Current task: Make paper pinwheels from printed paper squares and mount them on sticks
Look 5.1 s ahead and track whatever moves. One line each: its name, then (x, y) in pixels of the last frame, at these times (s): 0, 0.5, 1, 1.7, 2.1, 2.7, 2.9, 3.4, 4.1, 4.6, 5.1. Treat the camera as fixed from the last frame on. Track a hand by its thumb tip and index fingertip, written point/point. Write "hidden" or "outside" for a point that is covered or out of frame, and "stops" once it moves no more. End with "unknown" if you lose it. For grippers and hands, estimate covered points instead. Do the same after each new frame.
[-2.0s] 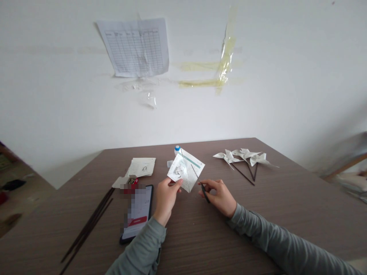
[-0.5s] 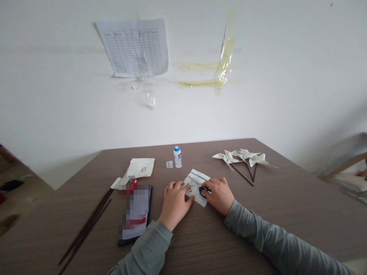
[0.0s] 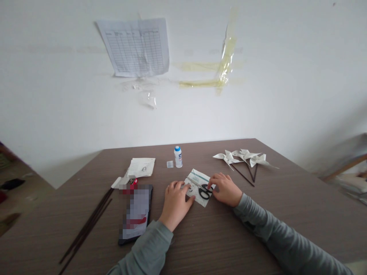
printed paper square with green stripe: (196, 187) (197, 187) (197, 187) (197, 187) (197, 187) (197, 187) (197, 187) (194, 188) (194, 188) (188, 189) (182, 190)
small black-handled scissors: (201, 189) (194, 187) (192, 187) (166, 178) (160, 172) stops
left hand: (190, 196)/(192, 187) (192, 196)/(196, 194) (190, 197)/(194, 200) (160, 184)/(165, 190) (154, 177)/(156, 181) (152, 177)/(156, 182) (157, 177)/(162, 178) (187, 194)/(190, 183) (186, 196)/(187, 184) (178, 195)/(178, 184) (169, 196)/(170, 185)
right hand: (213, 191)/(206, 191) (205, 191)/(202, 192) (201, 192)/(197, 192) (202, 195)/(197, 187) (202, 195)/(198, 188) (202, 195)/(197, 184) (200, 195)/(197, 189) (196, 197)/(189, 192) (201, 193)/(195, 180) (200, 188)/(195, 177) (183, 167)/(174, 160)

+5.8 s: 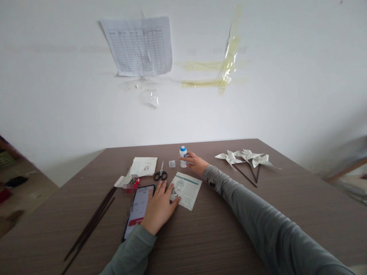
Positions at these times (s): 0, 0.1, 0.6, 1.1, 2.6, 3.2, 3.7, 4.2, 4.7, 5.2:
printed paper square with green stripe: (186, 189) (187, 190) (196, 194) (201, 195) stops
white glue bottle with blue top: (183, 157) (187, 158) (204, 163) (210, 168) (205, 176) (203, 178) (204, 179) (204, 179) (207, 176) (214, 175)
left hand: (174, 196)/(173, 185) (175, 197)/(174, 185) (185, 200)/(184, 187) (189, 201)/(188, 187) stops
right hand: (188, 165)/(177, 158) (190, 165)/(180, 159) (206, 171)/(197, 167) (214, 173)/(204, 172) (196, 182)/(205, 184) (196, 184)/(205, 186) (196, 185)/(205, 187) (197, 185)/(205, 186) (198, 181)/(205, 182) (206, 176)/(204, 166)

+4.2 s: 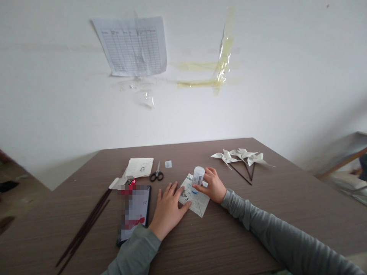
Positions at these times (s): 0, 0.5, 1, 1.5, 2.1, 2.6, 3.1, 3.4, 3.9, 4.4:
printed paper square with green stripe: (194, 195) (194, 194) (196, 194) (197, 195) (197, 195) (197, 195) (196, 196) (196, 196) (185, 195) (184, 195)
white glue bottle with blue top: (198, 179) (201, 176) (208, 175) (206, 167) (206, 167) (207, 168) (207, 168) (206, 168) (189, 160) (176, 159)
left hand: (185, 202)/(184, 188) (184, 201)/(184, 188) (184, 202)/(185, 188) (184, 203)/(184, 188) (184, 202)/(184, 188) (185, 202)/(185, 189) (184, 202)/(185, 189) (183, 202)/(183, 188) (173, 201)/(173, 188) (170, 202)/(171, 187)
right hand: (190, 185)/(199, 186) (192, 182)/(198, 182) (199, 176)/(197, 166) (211, 171)/(200, 161) (207, 170)/(198, 167) (207, 169)/(203, 169) (204, 172)/(207, 165) (203, 172)/(205, 167) (186, 165)/(188, 161) (174, 164)/(174, 160)

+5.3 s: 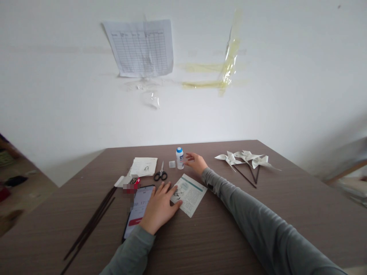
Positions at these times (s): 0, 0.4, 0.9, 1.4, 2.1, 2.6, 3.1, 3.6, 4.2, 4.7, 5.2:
printed paper square with green stripe: (190, 194) (194, 193) stops
left hand: (177, 201)/(177, 186) (184, 200)/(183, 186) (190, 198)/(189, 186) (189, 198)/(188, 186) (189, 198)/(188, 186) (188, 199)/(188, 186) (191, 200)/(193, 190) (191, 201)/(195, 187) stops
right hand: (183, 163)/(182, 155) (196, 179)/(192, 173) (203, 201)/(202, 199) (203, 207)/(200, 200) (210, 197)/(201, 201) (205, 198)/(202, 202) (203, 192)/(203, 196) (205, 190)/(203, 195) (205, 191)/(202, 197) (203, 194)/(200, 195) (203, 193)/(200, 194)

